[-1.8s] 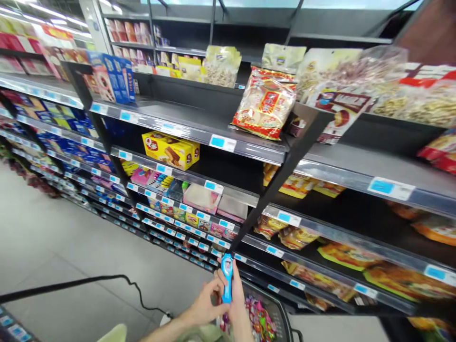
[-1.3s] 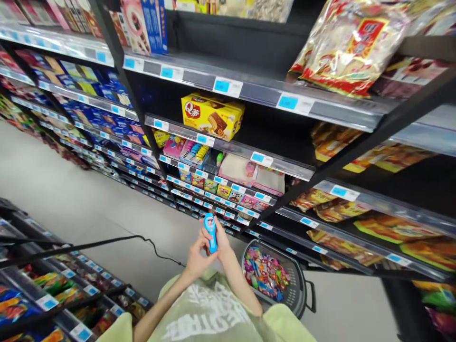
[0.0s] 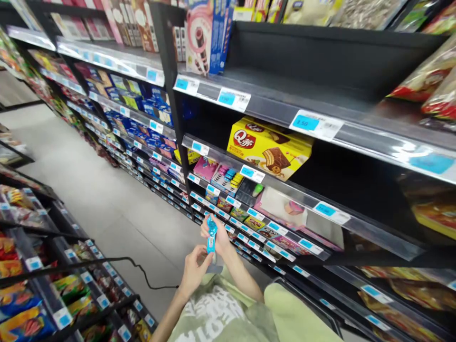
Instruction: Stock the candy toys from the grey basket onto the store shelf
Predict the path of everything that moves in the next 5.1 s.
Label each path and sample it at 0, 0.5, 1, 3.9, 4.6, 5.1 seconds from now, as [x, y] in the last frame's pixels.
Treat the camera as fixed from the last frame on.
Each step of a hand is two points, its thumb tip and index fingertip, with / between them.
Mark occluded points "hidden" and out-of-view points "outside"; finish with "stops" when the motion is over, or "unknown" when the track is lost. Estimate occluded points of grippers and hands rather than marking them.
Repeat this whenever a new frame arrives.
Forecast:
blue candy toy with round head: [212, 236] [218, 201] [237, 186] hidden hidden hidden
left hand: [212, 252]/[210, 253] [217, 216]/[219, 219] [219, 188]/[224, 187] unknown
right hand: [211, 212]/[206, 219] [223, 190]/[220, 193] [236, 188]/[241, 186] [209, 275]/[216, 258] outside outside

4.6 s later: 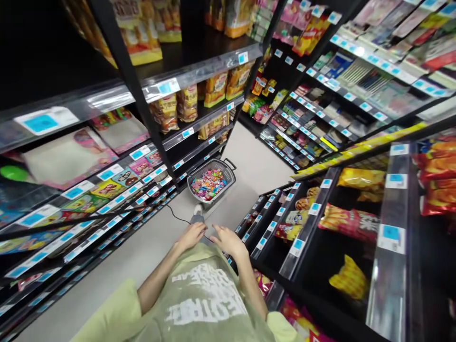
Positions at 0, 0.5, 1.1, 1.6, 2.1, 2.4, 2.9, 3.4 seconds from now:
left hand: [205, 231]/[209, 231] [218, 199]/[220, 199] [207, 197]/[208, 198] [218, 190]/[220, 191] [220, 196]/[222, 197] [209, 197]/[211, 198] [213, 192]/[214, 191] unknown
right hand: [212, 237]/[213, 226] [235, 200]/[235, 195] [226, 190]/[225, 188] [233, 181]/[231, 181] [231, 184]/[230, 185] [223, 189]/[221, 190] stops

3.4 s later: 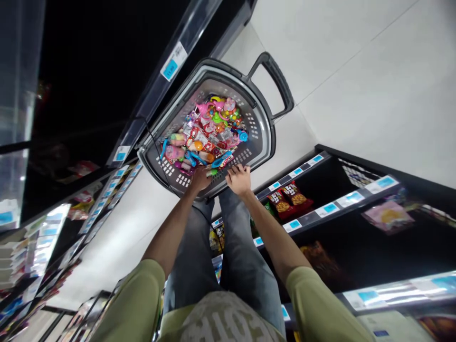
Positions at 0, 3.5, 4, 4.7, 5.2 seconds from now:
orange capsule candy toy: [207, 157] hidden outside outside outside

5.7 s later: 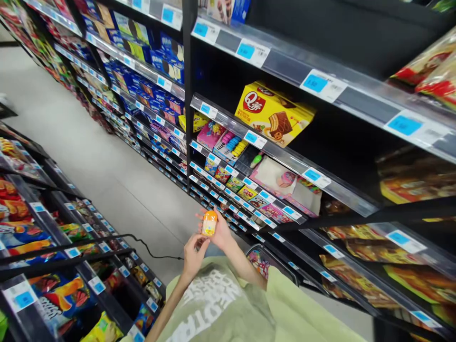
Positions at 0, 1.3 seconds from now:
orange capsule candy toy: [209, 223] [222, 174]
left hand: [208, 239]/[207, 240] [211, 176]/[210, 187]
right hand: [213, 208]/[202, 210] [227, 171]/[223, 170]

